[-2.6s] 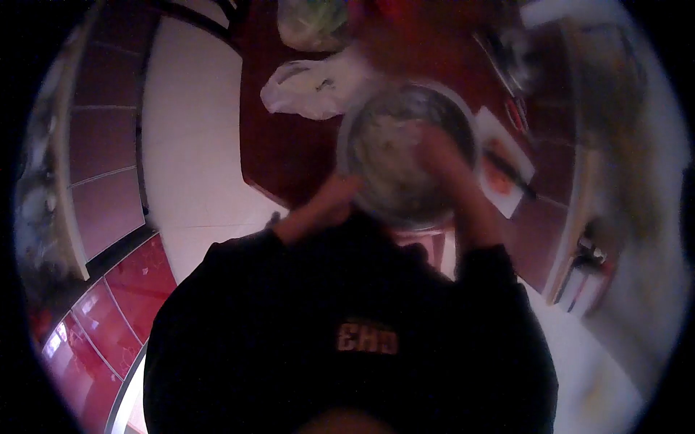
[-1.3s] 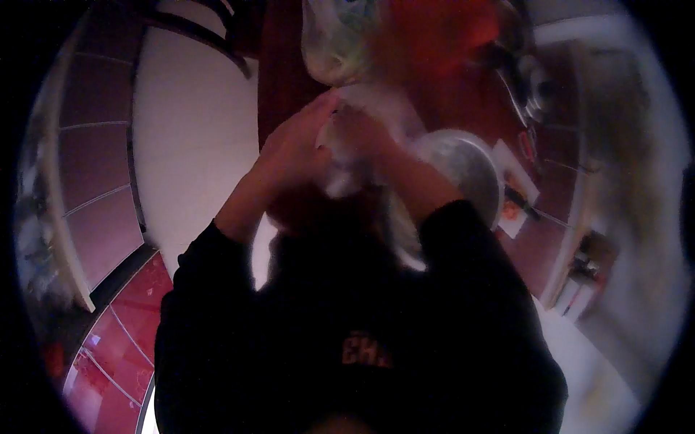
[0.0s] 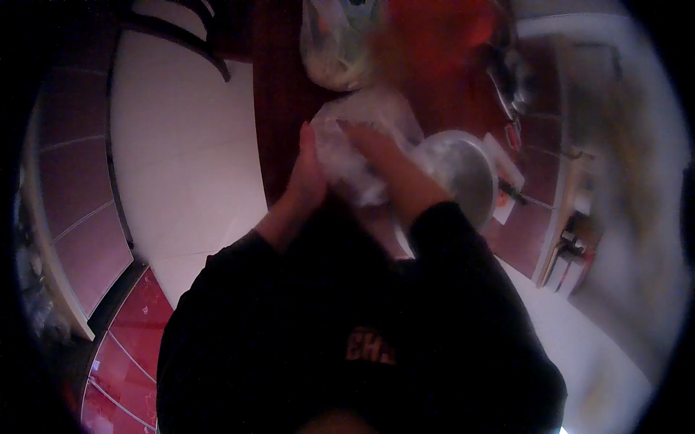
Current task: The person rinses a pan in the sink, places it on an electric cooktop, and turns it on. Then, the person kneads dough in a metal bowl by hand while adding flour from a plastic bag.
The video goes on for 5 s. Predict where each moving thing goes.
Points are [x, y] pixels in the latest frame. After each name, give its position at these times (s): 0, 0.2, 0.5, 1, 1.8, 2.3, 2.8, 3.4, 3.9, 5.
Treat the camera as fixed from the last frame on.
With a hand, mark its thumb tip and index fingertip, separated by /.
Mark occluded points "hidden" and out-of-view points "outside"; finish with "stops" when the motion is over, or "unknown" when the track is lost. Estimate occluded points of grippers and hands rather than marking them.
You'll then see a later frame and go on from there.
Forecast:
white plastic flour bag: [361, 143] [356, 144] [356, 143] [385, 136] [454, 123] [527, 100] [499, 96] stops
metal mixing bowl: [447, 193] [447, 193] [447, 193] [447, 193] [447, 193] [447, 193] [447, 193] [443, 200] [444, 212] [443, 199]
lump of dough: [418, 229] [418, 229] [418, 229] [428, 216] [436, 205] [434, 201] [437, 203] [430, 208] [431, 222] [423, 200]
left hand: [313, 128]/[342, 121] [305, 129]/[334, 127] [315, 150]/[318, 129] [359, 228]/[382, 206] [503, 85]/[502, 83] [571, 86]/[568, 72] [518, 77]/[512, 47] [420, 234]/[413, 220] [421, 234]/[425, 214] [422, 222]/[418, 196]
right hand: [348, 138]/[344, 126] [347, 134]/[345, 124] [353, 120]/[345, 120] [444, 182]/[429, 177] [421, 208]/[418, 196] [416, 207]/[413, 193] [424, 207]/[424, 190] [423, 200]/[420, 181] [419, 186]/[415, 170] [431, 202]/[426, 185]

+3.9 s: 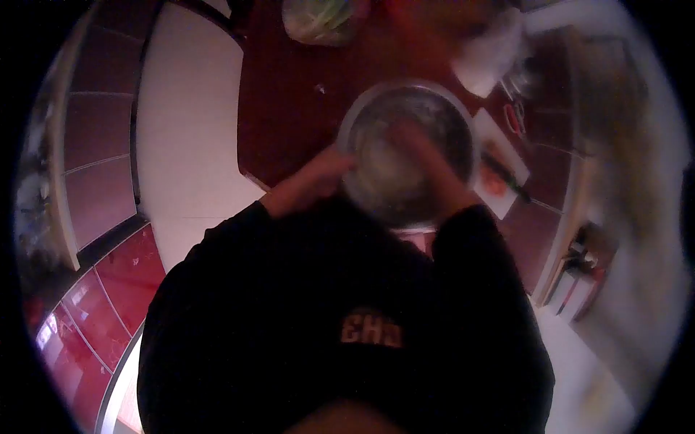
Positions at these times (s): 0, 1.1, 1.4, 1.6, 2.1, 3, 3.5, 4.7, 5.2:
metal mixing bowl: [407, 155] [410, 144] [414, 150] [406, 144] [411, 141] [406, 143] [407, 158] [390, 136] [399, 147]
lump of dough: [388, 161] [390, 149] [393, 153] [382, 151] [388, 152] [381, 144] [385, 158] [368, 142] [376, 156]
left hand: [367, 164]/[379, 149] [373, 155]/[377, 134] [372, 161]/[384, 144] [365, 155]/[373, 139] [370, 159]/[377, 143] [367, 162]/[375, 145] [368, 168]/[376, 150] [347, 152]/[355, 130] [355, 156]/[363, 136]
right hand: [389, 136]/[389, 122] [409, 164]/[407, 148] [401, 132]/[403, 116] [386, 165]/[378, 147] [392, 130]/[394, 118] [380, 151]/[383, 134] [416, 134]/[417, 117] [388, 143]/[385, 130] [378, 150]/[378, 139]

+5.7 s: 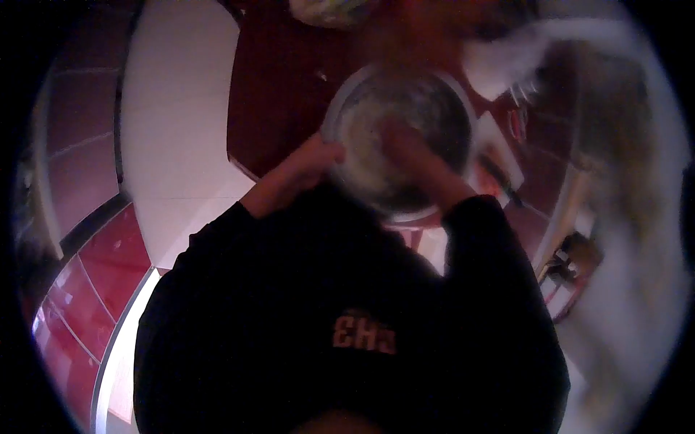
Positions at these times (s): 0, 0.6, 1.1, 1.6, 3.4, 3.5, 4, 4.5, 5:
metal mixing bowl: [400, 142] [394, 134] [389, 135] [390, 141] [390, 141] [392, 143] [385, 134] [396, 137] [397, 143]
lump of dough: [371, 146] [371, 135] [362, 135] [370, 140] [372, 139] [373, 140] [360, 136] [370, 142] [373, 144]
right hand: [385, 142]/[380, 127] [407, 115]/[415, 100] [373, 180]/[361, 164] [387, 115]/[392, 99] [413, 130]/[400, 124] [410, 139]/[413, 130] [366, 148]/[371, 138] [377, 128]/[382, 116] [381, 130]/[382, 120]

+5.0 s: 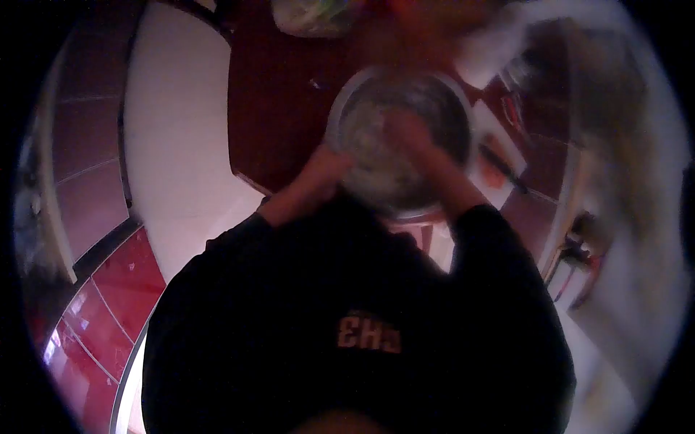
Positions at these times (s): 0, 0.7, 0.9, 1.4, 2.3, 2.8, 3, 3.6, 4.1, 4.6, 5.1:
metal mixing bowl: [401, 142] [402, 132] [407, 134] [404, 147] [407, 146] [408, 145] [404, 143] [405, 135] [408, 147] [424, 145] [424, 145]
lump of dough: [378, 146] [377, 148] [378, 151] [378, 150] [378, 149] [377, 150] [375, 140] [376, 150] [381, 151] [396, 147] [405, 147]
left hand: [357, 160]/[362, 136] [362, 151]/[367, 133] [365, 154]/[370, 136] [362, 162]/[367, 143] [360, 165]/[365, 145] [359, 159]/[368, 141] [360, 160]/[367, 140] [365, 154]/[366, 137] [362, 149]/[347, 118] unknown
right hand: [384, 132]/[384, 122] [367, 130]/[373, 120] [372, 119]/[380, 110] [401, 145]/[398, 126] [394, 126]/[396, 117] [376, 141]/[374, 129] [369, 173]/[363, 158] [379, 120]/[385, 110] [374, 129]/[384, 114] [403, 164]/[411, 143] [412, 167]/[415, 151]

